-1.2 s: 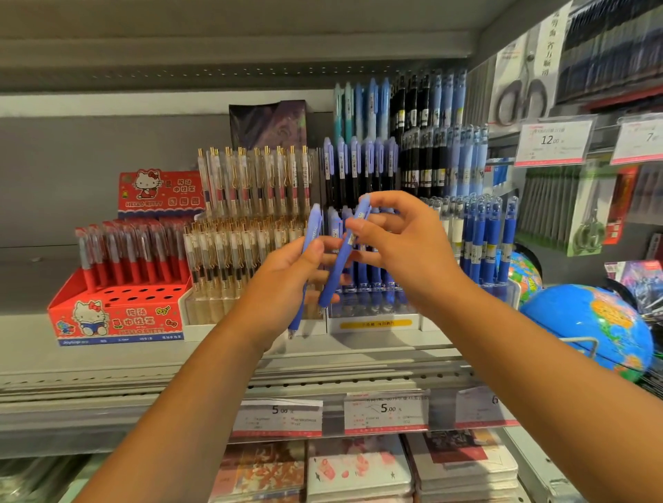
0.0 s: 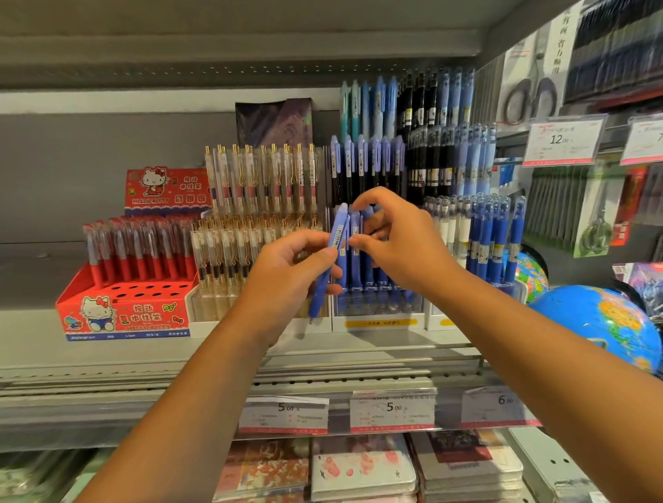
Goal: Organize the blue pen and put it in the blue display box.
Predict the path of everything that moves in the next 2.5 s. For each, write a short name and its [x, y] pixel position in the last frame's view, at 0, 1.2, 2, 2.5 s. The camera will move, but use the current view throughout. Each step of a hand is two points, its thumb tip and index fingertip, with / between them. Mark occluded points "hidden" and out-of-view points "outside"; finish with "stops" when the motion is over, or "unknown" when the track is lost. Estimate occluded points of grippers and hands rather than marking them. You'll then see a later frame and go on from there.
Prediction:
blue pen: [328, 260] [395, 234] [371, 249] [369, 248]
left hand: [331, 250]/[345, 245] [359, 263]/[345, 197] [365, 264]/[350, 194] [362, 233]/[345, 192]
right hand: [347, 237]/[352, 208] [410, 197]/[417, 174] [368, 228]/[365, 204] [369, 232]/[371, 200]

